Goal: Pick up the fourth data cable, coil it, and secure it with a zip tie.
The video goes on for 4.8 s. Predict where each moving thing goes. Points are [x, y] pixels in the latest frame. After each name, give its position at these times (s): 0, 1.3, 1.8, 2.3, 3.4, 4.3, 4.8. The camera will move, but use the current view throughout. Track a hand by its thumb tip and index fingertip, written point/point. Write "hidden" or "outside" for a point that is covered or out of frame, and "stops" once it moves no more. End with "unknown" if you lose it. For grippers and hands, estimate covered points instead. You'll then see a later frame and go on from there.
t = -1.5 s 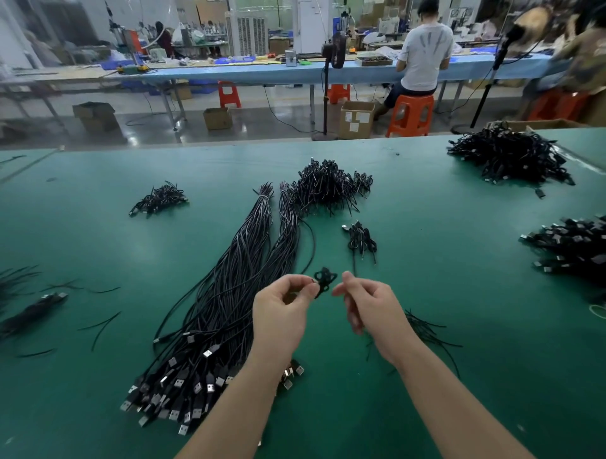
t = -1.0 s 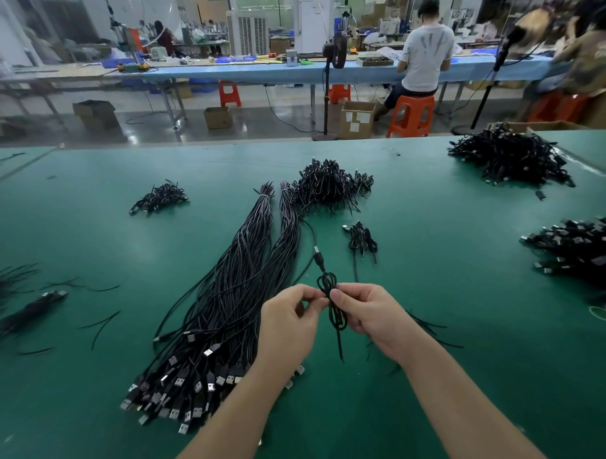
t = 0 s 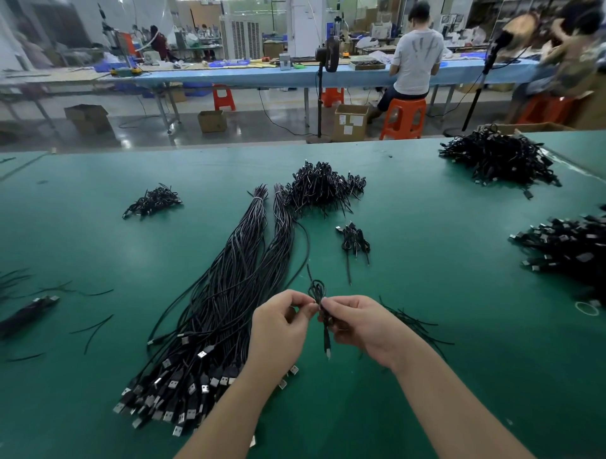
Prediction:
black USB data cable: [322, 306] [319, 298] [317, 294] [322, 304] [329, 299] [304, 295] [320, 249]
left hand: [311, 305]/[314, 308] [311, 299]/[315, 304] [312, 299]/[313, 301] [314, 304]/[314, 304] [315, 301]/[315, 305] [301, 304]/[302, 306] [317, 254]/[319, 259]
right hand: [317, 302]/[312, 314] [320, 300]/[308, 291] [321, 298]/[314, 290] [320, 299]/[315, 313] [331, 293]/[319, 301] [321, 324]/[319, 315] [317, 335]/[317, 327]

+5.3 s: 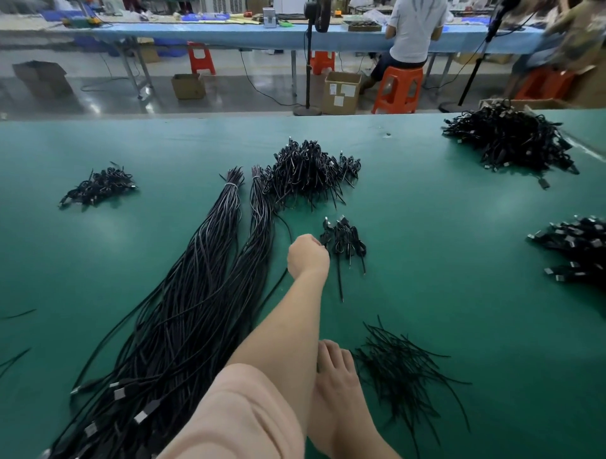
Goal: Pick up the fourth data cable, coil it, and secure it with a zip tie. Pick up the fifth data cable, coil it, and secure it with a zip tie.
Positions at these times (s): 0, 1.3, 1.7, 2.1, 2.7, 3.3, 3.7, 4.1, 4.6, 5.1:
black USB data cable: hidden hidden hidden [216, 373] [221, 365] [257, 335] [250, 323] [272, 292] [294, 397] [274, 379]
left hand: [317, 247]/[320, 245] [209, 340]/[201, 306] [208, 338]/[201, 305] [209, 339]/[201, 305] [202, 331]/[202, 306] [261, 318]/[268, 300] [253, 319]/[257, 322] [224, 339]/[236, 339] [222, 285]/[253, 265] [323, 283]/[349, 319]
right hand: [303, 392]/[301, 374] [303, 385]/[301, 370] [211, 399]/[218, 362] [210, 398]/[190, 400] [231, 345]/[216, 340] [244, 349]/[225, 354] [269, 314]/[232, 324] [581, 20]/[465, 21] [337, 212]/[314, 223] [327, 236]/[294, 244]

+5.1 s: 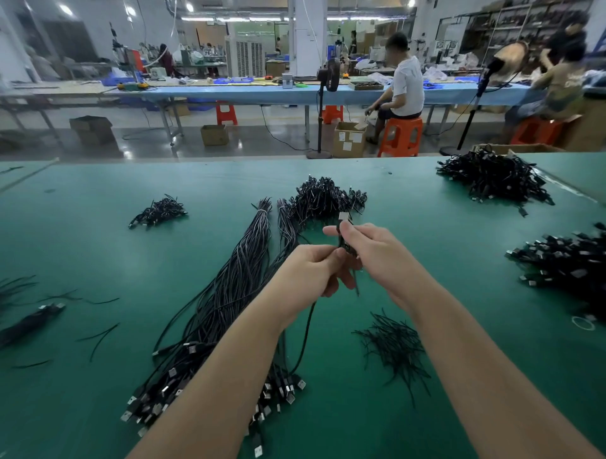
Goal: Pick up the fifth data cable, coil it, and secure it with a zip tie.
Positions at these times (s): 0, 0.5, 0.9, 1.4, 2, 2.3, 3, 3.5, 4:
black USB data cable: [313, 305] [309, 303] [347, 309] [302, 296] [279, 293] [276, 282] [272, 282] [309, 318] [298, 315]
left hand: [341, 249]/[357, 267] [322, 237]/[341, 253] [354, 292]/[379, 314] [297, 298]/[319, 292] [247, 259]/[262, 251] [248, 251]/[262, 238] [244, 254]/[266, 243] [313, 299]/[335, 299] [289, 288]/[308, 286]
right hand: [344, 221]/[324, 229] [348, 233]/[318, 278] [302, 272]/[294, 277] [306, 261]/[307, 245] [305, 291]/[291, 303] [304, 298]/[290, 303] [307, 301]/[297, 310] [309, 274]/[304, 284] [310, 270]/[300, 283]

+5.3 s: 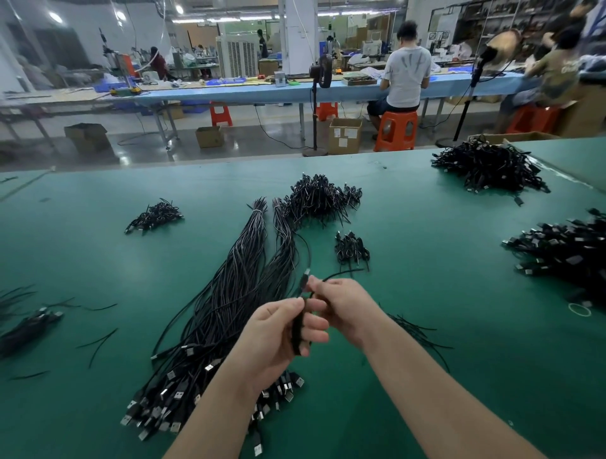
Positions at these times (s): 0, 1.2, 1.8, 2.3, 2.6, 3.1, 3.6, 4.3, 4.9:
black USB data cable: [298, 322] [298, 300] [308, 305] [318, 307] [316, 308] [319, 313] [316, 313] [314, 329] [292, 334]
left hand: [303, 302]/[325, 310] [286, 273]/[304, 274] [312, 280]/[323, 284] [316, 292]/[330, 299] [311, 292]/[320, 298] [320, 302]/[317, 311] [327, 299]/[317, 307] [316, 313]/[314, 322] [342, 326]/[367, 326]
right hand: [307, 281]/[305, 296] [301, 319]/[298, 331] [305, 328]/[297, 314] [307, 319]/[306, 309] [309, 316]/[304, 314] [314, 317]/[304, 328] [323, 319]/[313, 330] [310, 330]/[311, 344] [319, 362]/[314, 364]

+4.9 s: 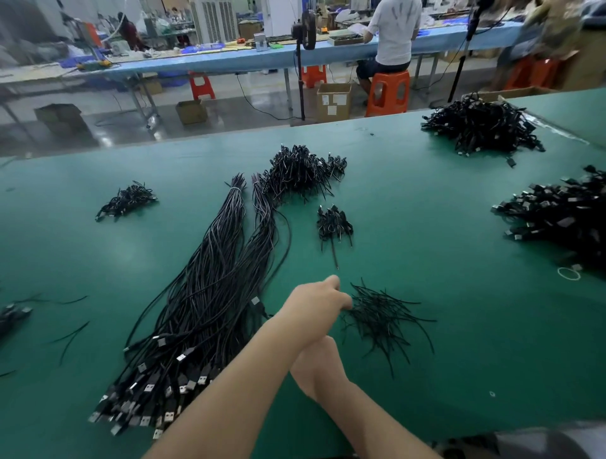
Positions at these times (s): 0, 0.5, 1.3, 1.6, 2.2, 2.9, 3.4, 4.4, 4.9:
black USB data cable: [270, 317] [269, 325] [270, 324] [272, 312] [296, 313] [289, 314] [292, 313] [294, 321] [290, 323]
short black cable tie: hidden hidden [345, 314] [334, 304] [289, 316] [302, 314] [302, 316] [298, 314] [296, 318]
left hand: [320, 306]/[347, 304] [328, 313]/[346, 312] [329, 309]/[341, 314] [330, 286]/[336, 286] [290, 316]/[297, 314] [301, 316]/[297, 325] [297, 308]/[302, 311] [280, 337]/[293, 305] [294, 321]/[296, 308]
right hand: [299, 343]/[294, 346] [284, 347]/[279, 322] [289, 348]/[284, 339] [295, 337]/[293, 342] [298, 319]/[300, 339] [295, 325]/[287, 330] [298, 320]/[292, 318] [296, 324]/[287, 331] [294, 328]/[287, 338]

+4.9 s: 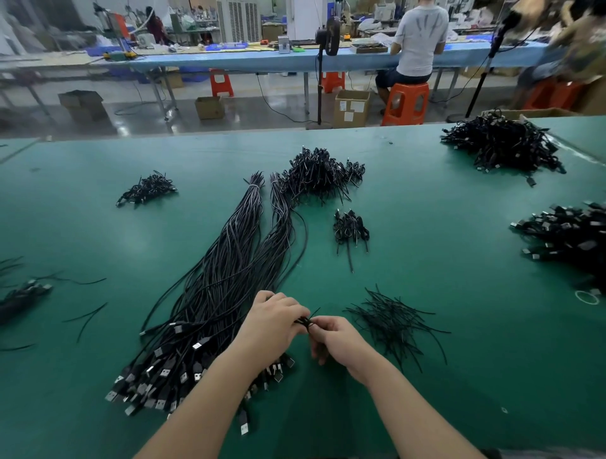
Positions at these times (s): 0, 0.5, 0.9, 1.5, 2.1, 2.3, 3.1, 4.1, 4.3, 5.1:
black USB data cable: [305, 322] [304, 331] [301, 338] [305, 339] [301, 320] [306, 317] [308, 312] [309, 294] [312, 302] [299, 296]
short black cable tie: [312, 317] [303, 322] [298, 328] [298, 329] [303, 309] [306, 304] [305, 310] [298, 293] [304, 295] [296, 302]
left hand: [310, 320]/[312, 308] [304, 326]/[299, 323] [300, 338]/[296, 329] [301, 325]/[299, 326] [296, 307]/[297, 309] [299, 299]/[299, 298] [302, 307]/[301, 314] [291, 292]/[293, 297] [296, 291]/[296, 293] [295, 302]/[292, 309]
right hand: [309, 327]/[302, 337] [303, 337]/[295, 338] [293, 340]/[289, 334] [295, 337]/[289, 339] [299, 322]/[283, 331] [308, 297]/[292, 308] [305, 310]/[300, 310] [315, 288]/[302, 298] [308, 289]/[298, 301] [306, 294]/[300, 293]

